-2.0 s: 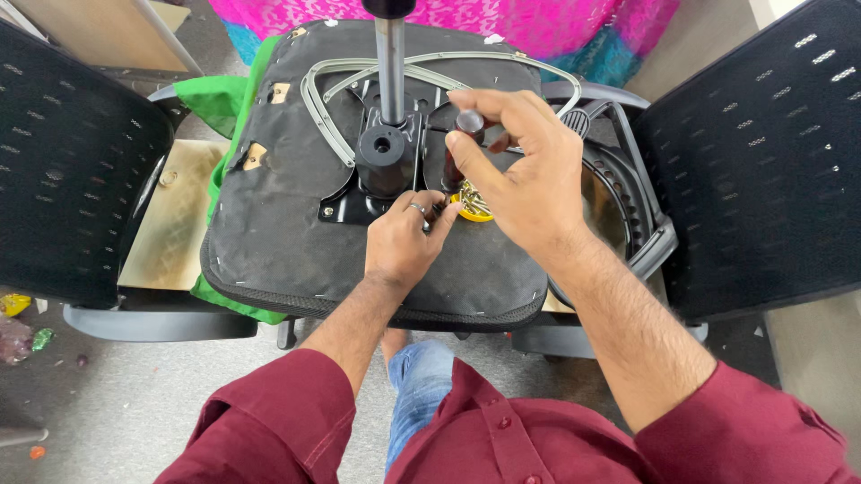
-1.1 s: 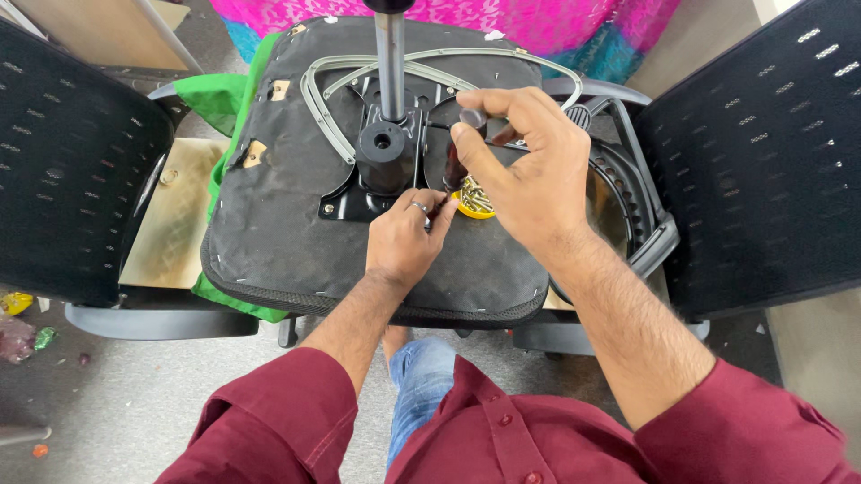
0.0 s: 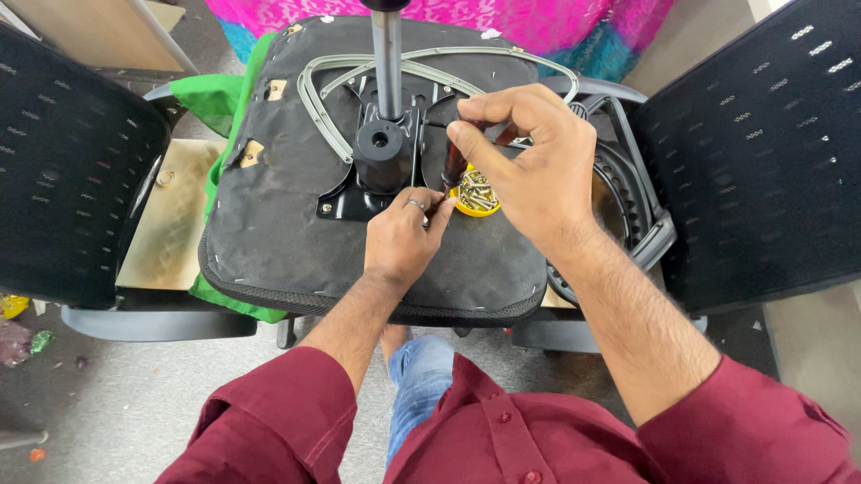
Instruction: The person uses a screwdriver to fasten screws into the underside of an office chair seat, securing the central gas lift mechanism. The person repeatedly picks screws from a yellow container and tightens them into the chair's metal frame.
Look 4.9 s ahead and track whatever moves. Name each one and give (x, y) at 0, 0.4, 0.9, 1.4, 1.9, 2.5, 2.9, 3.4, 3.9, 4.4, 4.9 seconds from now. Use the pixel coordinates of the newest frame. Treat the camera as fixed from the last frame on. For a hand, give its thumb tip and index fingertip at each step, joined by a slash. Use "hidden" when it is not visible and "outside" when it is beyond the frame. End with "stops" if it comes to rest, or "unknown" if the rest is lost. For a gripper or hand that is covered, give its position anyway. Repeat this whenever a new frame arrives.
right hand: (458, 130)/(468, 107) (461, 127)/(474, 106) (469, 126)/(471, 90) (464, 121)/(464, 98) (463, 123)/(471, 99) (471, 129)/(471, 100) (476, 121)/(475, 93) (463, 131)/(471, 103) (454, 135)/(469, 97) (461, 122)/(474, 106) (466, 117)/(474, 96)

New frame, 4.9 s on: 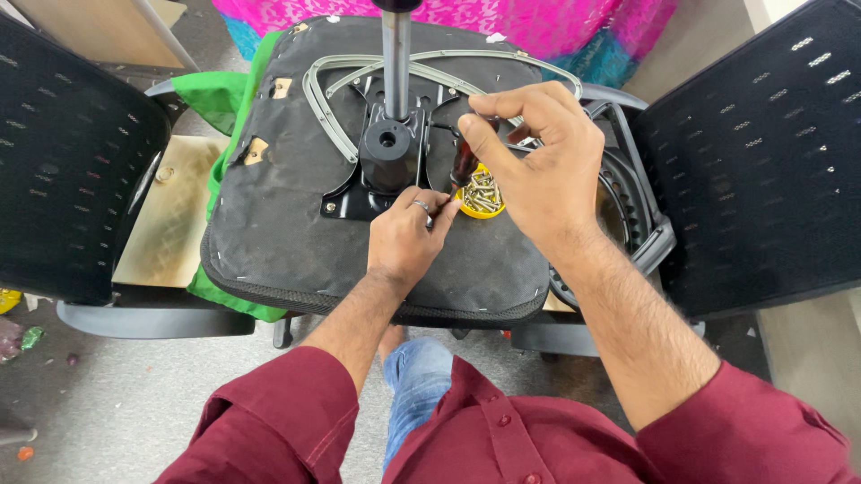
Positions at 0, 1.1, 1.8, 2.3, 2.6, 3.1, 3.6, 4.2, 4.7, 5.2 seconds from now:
right hand: (470, 121)/(478, 102) (471, 124)/(474, 107) (470, 122)/(476, 100) (476, 132)/(480, 108) (460, 132)/(482, 117) (470, 125)/(476, 108) (474, 127)/(475, 107) (456, 139)/(474, 108) (469, 129)/(477, 102) (482, 130)/(482, 102)

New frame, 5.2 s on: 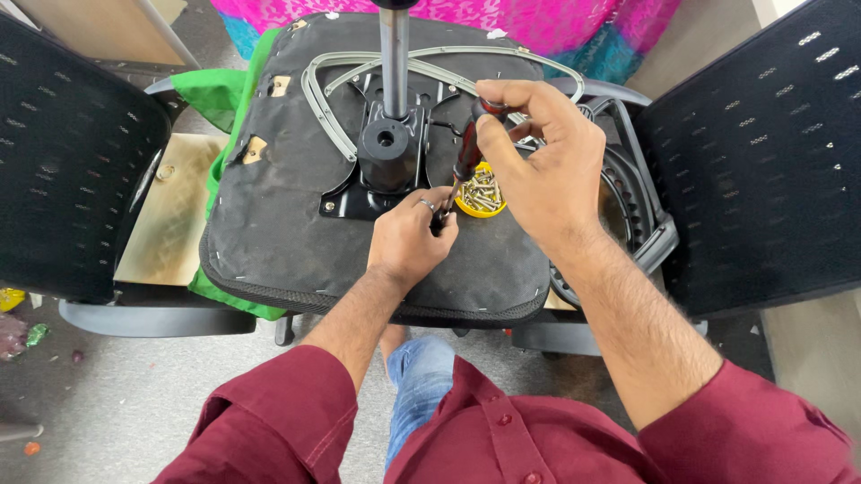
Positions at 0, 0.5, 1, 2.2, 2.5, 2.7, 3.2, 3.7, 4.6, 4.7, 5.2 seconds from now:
left hand: (452, 213)/(452, 193) (456, 214)/(448, 192) (452, 212)/(449, 192) (455, 222)/(444, 193) (453, 221)/(445, 203) (452, 217)/(444, 206) stops
right hand: (487, 122)/(488, 94) (465, 129)/(480, 98) (472, 121)/(480, 97) (492, 124)/(496, 94) (494, 122)/(497, 88) (474, 126)/(492, 94) (485, 123)/(489, 84) (469, 121)/(481, 101) (474, 120)/(477, 81) (464, 122)/(477, 91) (467, 121)/(477, 98)

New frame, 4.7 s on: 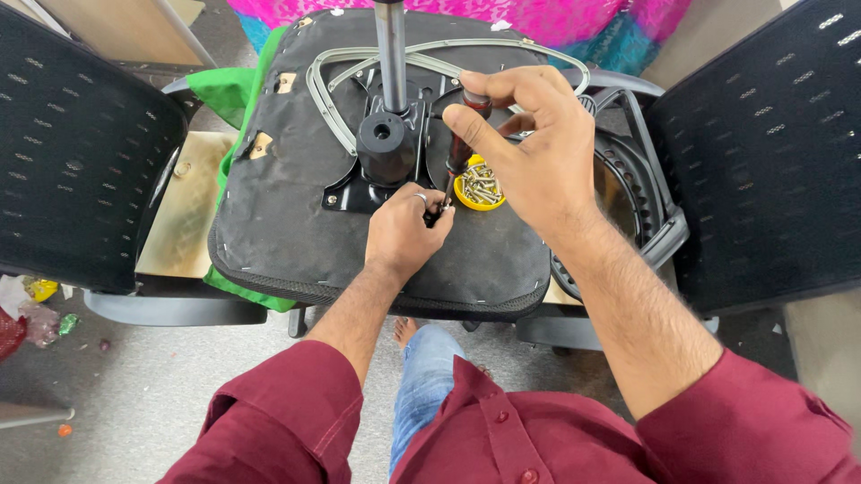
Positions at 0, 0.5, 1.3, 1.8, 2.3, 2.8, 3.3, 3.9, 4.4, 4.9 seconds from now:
right hand: (458, 115)/(470, 83) (460, 113)/(470, 91) (473, 112)/(478, 95) (467, 115)/(469, 88) (448, 130)/(470, 112) (456, 118)/(466, 98) (464, 113)/(464, 85) (456, 119)/(464, 89) (457, 114)/(470, 94) (466, 112)/(473, 86)

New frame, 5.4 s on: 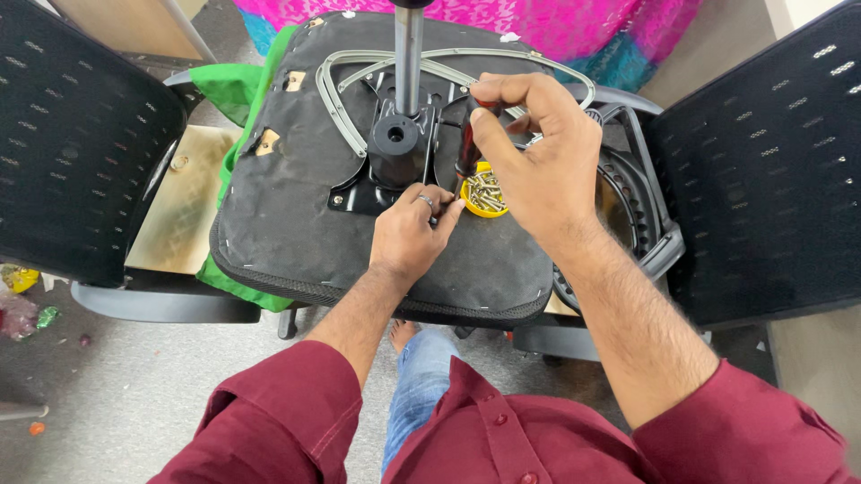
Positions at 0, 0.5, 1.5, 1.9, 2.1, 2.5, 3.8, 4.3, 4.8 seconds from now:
red and black screwdriver: (471, 142) (471, 140) (468, 145) (472, 141) (470, 145) (472, 141) (509, 176) (582, 184) (572, 186)
small metal screw: hidden hidden hidden hidden hidden (449, 214) (447, 194) (481, 189) hidden
left hand: (460, 204)/(446, 201) (460, 205)/(449, 194) (461, 208)/(451, 202) (462, 209)/(450, 205) (463, 210)/(449, 205) (462, 212)/(451, 203) (449, 200)/(445, 187) (479, 197)/(478, 184) (448, 204)/(448, 193)
right hand: (477, 110)/(482, 88) (476, 115)/(489, 79) (478, 115)/(480, 84) (483, 107)/(487, 81) (469, 114)/(480, 93) (483, 108)/(484, 82) (508, 153)/(535, 114) (586, 165)/(614, 134) (570, 169)/(599, 133)

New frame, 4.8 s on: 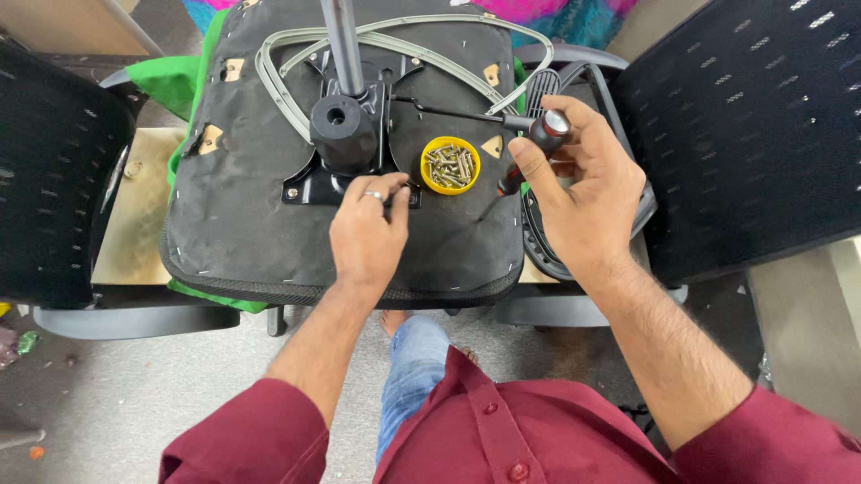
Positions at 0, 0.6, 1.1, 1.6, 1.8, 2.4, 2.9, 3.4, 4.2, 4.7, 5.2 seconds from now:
red and black screwdriver: (522, 164) (390, 140) (251, 98) (246, 104) (240, 113) (239, 124) (236, 128) (237, 127) (220, 135) (222, 133) (226, 127)
left hand: (404, 190)/(403, 178) (299, 193)/(282, 181) (293, 188)/(275, 177) (294, 190)/(281, 181) (288, 185)/(281, 182) stops
right hand: (518, 146)/(546, 105) (376, 175)/(396, 92) (240, 110)/(250, 30) (238, 131)/(237, 55) (212, 123)/(232, 62) (213, 120)/(221, 77) (224, 117)/(206, 75) (228, 119)/(205, 69) (202, 125)/(183, 88) (206, 119)/(192, 78) (213, 116)/(200, 73)

